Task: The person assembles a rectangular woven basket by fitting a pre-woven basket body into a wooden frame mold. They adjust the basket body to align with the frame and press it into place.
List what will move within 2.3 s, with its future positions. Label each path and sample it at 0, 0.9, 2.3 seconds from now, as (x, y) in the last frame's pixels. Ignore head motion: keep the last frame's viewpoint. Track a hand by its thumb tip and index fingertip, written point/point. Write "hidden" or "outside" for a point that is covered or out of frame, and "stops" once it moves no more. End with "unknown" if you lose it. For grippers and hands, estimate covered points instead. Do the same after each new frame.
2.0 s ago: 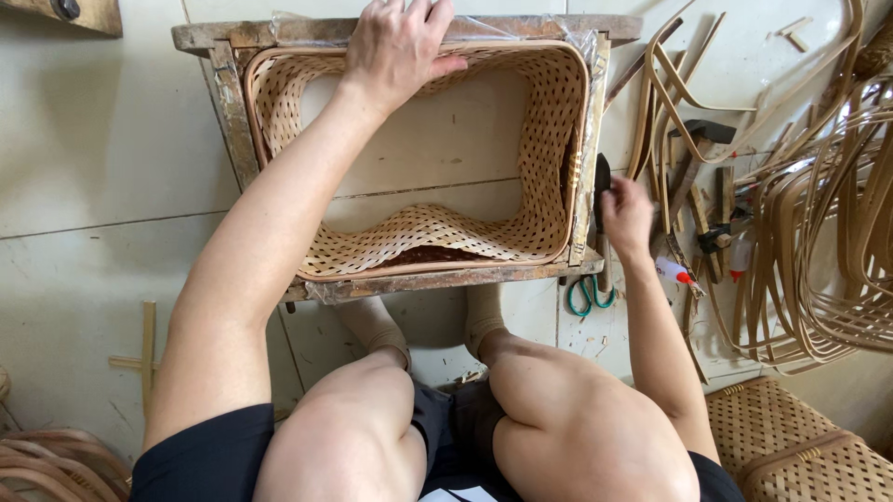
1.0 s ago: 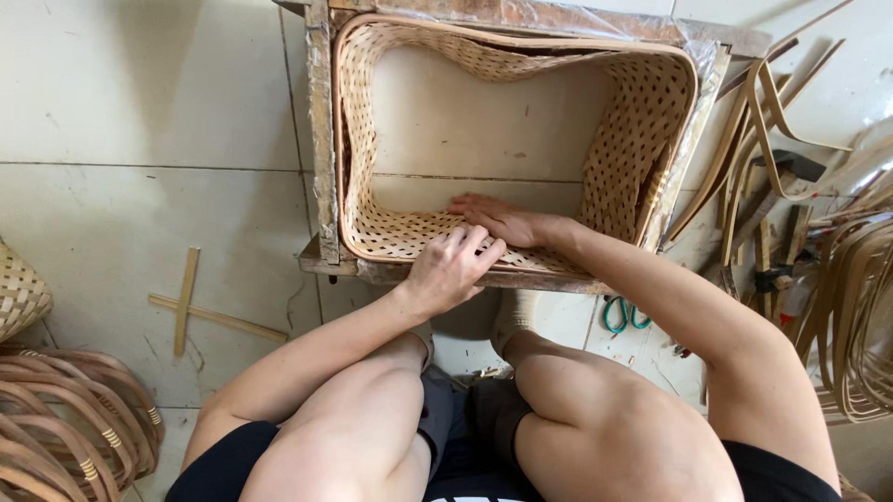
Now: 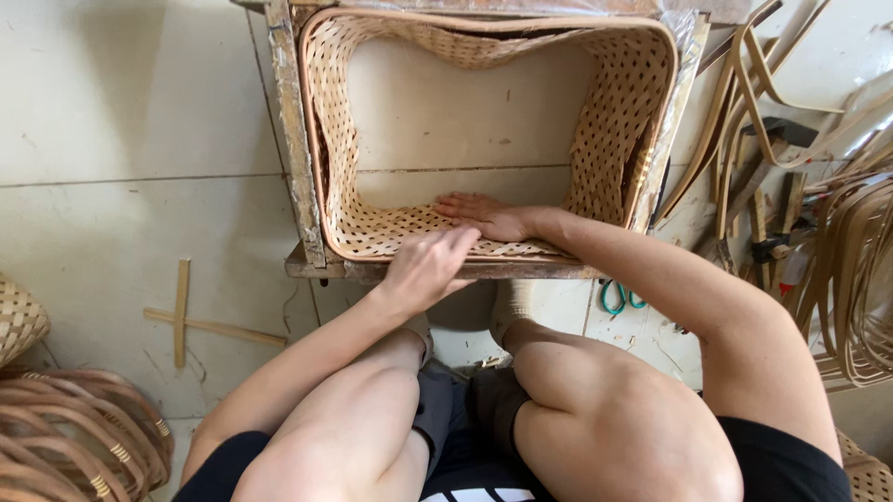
rectangular woven basket body: (481, 142) (472, 147) (463, 145)
left hand: (466, 278)/(464, 238) (453, 282)/(476, 236) (515, 44)/(564, 2)
right hand: (455, 224)/(435, 205) (465, 219)/(455, 207) (452, 79)/(456, 54)

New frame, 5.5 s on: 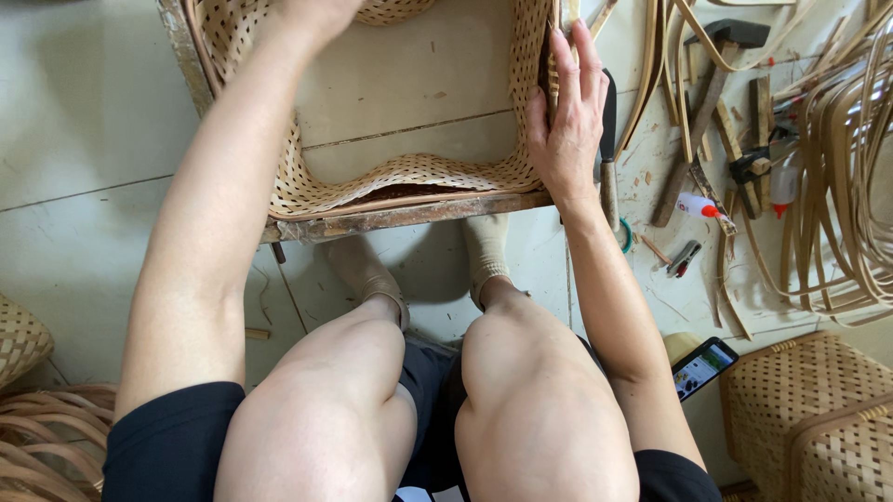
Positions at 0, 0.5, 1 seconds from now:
right hand: (544, 94)/(558, 31) (543, 35)/outside (557, 34)/outside

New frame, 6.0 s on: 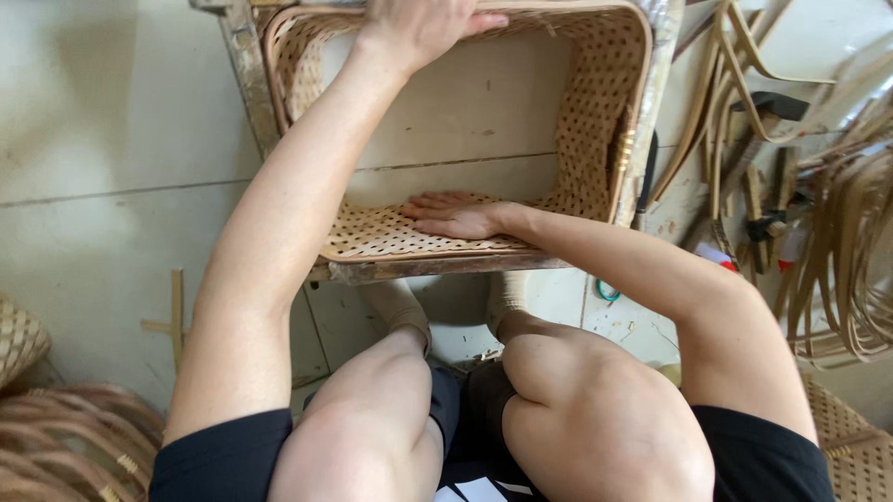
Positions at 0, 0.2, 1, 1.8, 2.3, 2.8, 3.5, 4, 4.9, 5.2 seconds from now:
rectangular woven basket body: (458, 135) (458, 134) (452, 142) (452, 142) (452, 142) (452, 142) (461, 153) (466, 154) (467, 136) (466, 135)
thin rectangular bamboo hoop: hidden hidden outside (464, 136) (469, 131) (452, 141) (464, 132) (470, 139) (463, 127) (462, 125)
right hand: (420, 230)/(406, 207) (408, 228)/(398, 210) outside (567, 46)/(577, 35) outside (602, 90)/(602, 77) (622, 138)/(608, 78) (592, 136)/(606, 88) (485, 205)/(462, 204) (481, 208)/(461, 196)

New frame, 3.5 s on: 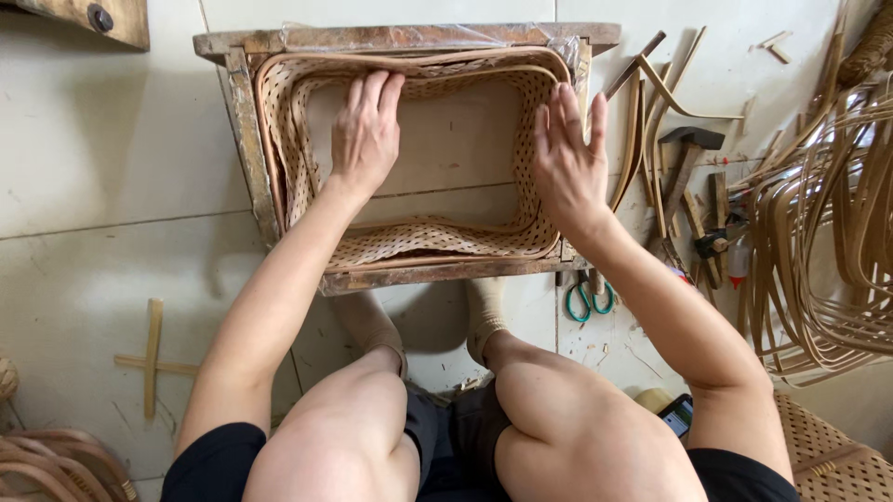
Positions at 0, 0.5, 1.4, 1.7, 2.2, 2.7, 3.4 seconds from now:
left hand: (381, 112)/(391, 78) (404, 100)/(410, 97) (369, 212)/(361, 208) (355, 221)/(345, 217) (363, 216)/(350, 226) (371, 238)/(419, 236) (430, 144)/(437, 122)
right hand: (562, 155)/(544, 104) (538, 156)/(544, 114) (451, 222)/(430, 224) (446, 225)/(428, 215) (438, 221)/(431, 211) (454, 233)/(427, 233) (428, 218)/(425, 204)

